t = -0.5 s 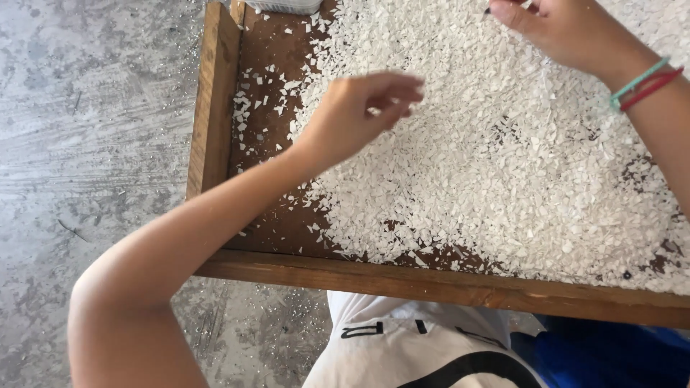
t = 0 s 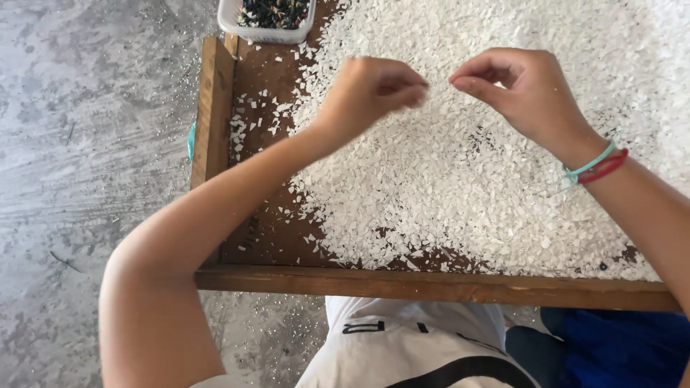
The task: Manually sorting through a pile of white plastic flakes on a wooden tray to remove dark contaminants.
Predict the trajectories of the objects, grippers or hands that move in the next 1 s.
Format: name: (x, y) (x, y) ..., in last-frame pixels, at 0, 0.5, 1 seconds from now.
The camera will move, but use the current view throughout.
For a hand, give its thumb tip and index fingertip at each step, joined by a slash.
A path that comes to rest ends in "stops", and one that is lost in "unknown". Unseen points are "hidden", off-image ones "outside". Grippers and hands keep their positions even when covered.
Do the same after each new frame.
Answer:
left hand: (412, 83)/(414, 92) (348, 40)/outside (308, 140)/(313, 105)
right hand: (456, 86)/(458, 80) outside/(664, 17) outside

